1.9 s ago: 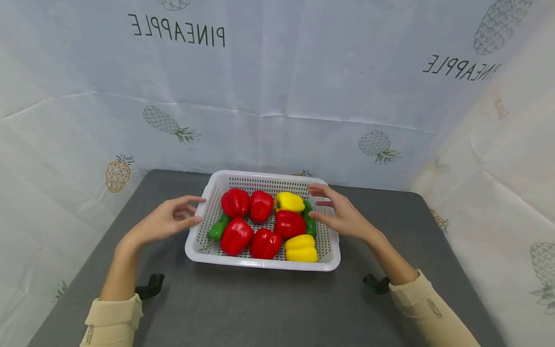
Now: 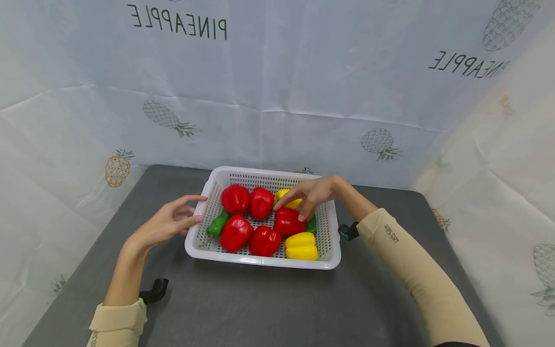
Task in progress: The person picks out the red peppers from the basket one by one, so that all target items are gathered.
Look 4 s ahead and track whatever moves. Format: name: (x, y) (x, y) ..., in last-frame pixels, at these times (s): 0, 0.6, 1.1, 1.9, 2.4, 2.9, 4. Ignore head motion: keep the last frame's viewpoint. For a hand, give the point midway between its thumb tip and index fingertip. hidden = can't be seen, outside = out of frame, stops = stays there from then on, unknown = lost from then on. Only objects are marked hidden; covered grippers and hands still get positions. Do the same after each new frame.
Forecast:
red bell pepper: (290, 222) (289, 222) (287, 220) (283, 220) (282, 221) (281, 221) (315, 190)
right hand: (287, 216) (287, 219) (286, 215) (288, 212) (283, 216) (281, 218) (319, 186)

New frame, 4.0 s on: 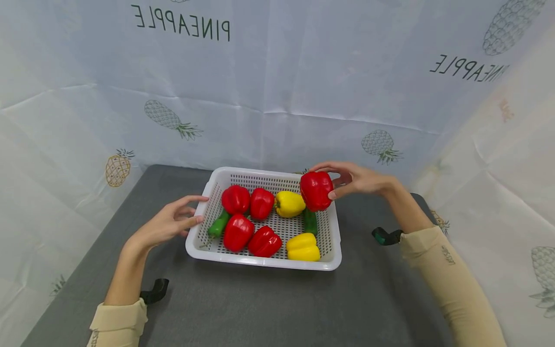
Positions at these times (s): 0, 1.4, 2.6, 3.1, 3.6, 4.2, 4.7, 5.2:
red bell pepper: (317, 191) (355, 186) (354, 192) stops
right hand: (320, 188) (360, 183) (360, 186) (361, 184) (363, 171) (335, 160) (304, 157) (270, 170)

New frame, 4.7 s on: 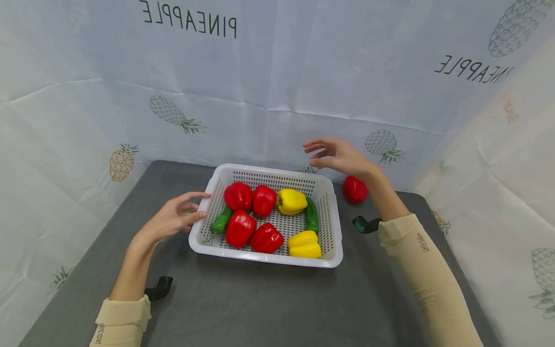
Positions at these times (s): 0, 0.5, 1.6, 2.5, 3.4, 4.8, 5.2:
red bell pepper: (264, 200) (264, 200) (263, 201) (263, 206) (265, 211) (269, 198) (277, 191)
right hand: (307, 156) (273, 168) (260, 195) (259, 201) (259, 206) (265, 189) (275, 182)

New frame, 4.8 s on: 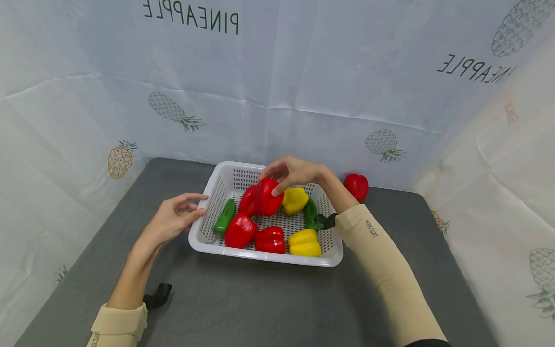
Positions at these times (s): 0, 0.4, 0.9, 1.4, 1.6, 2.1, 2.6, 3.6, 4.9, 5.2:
red bell pepper: (270, 197) (278, 190) (298, 184) (322, 177) (335, 176) (367, 173) (383, 178) (382, 195) stops
right hand: (265, 188) (276, 181) (297, 173) (326, 167) (340, 165) (371, 162) (388, 168) (386, 186) stops

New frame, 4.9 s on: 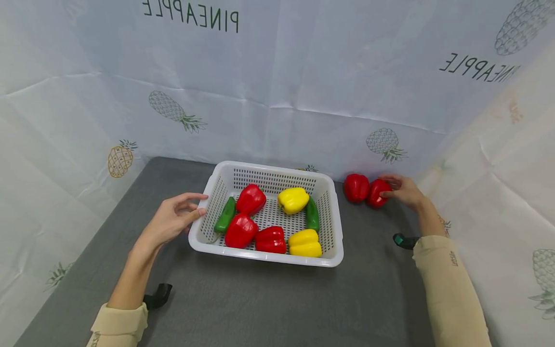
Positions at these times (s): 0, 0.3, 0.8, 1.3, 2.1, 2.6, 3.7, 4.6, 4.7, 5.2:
right hand: (383, 185) (385, 184) (385, 183) (385, 181) (383, 168) (368, 159) (311, 151) (265, 169) (262, 172) (254, 187)

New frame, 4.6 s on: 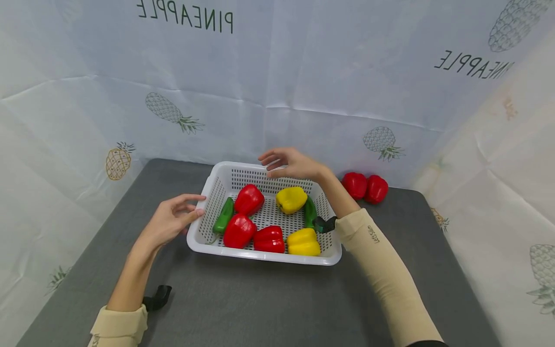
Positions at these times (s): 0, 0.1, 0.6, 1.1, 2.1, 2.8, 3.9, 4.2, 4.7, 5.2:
red bell pepper: (249, 200) (249, 200) (249, 200) (249, 200) (250, 201) (252, 194) (274, 174) (283, 170) (301, 168) (321, 165)
right hand: (262, 169) (259, 172) (252, 187) (249, 194) (247, 197) (251, 189) (277, 168) (287, 165) (307, 163) (329, 160)

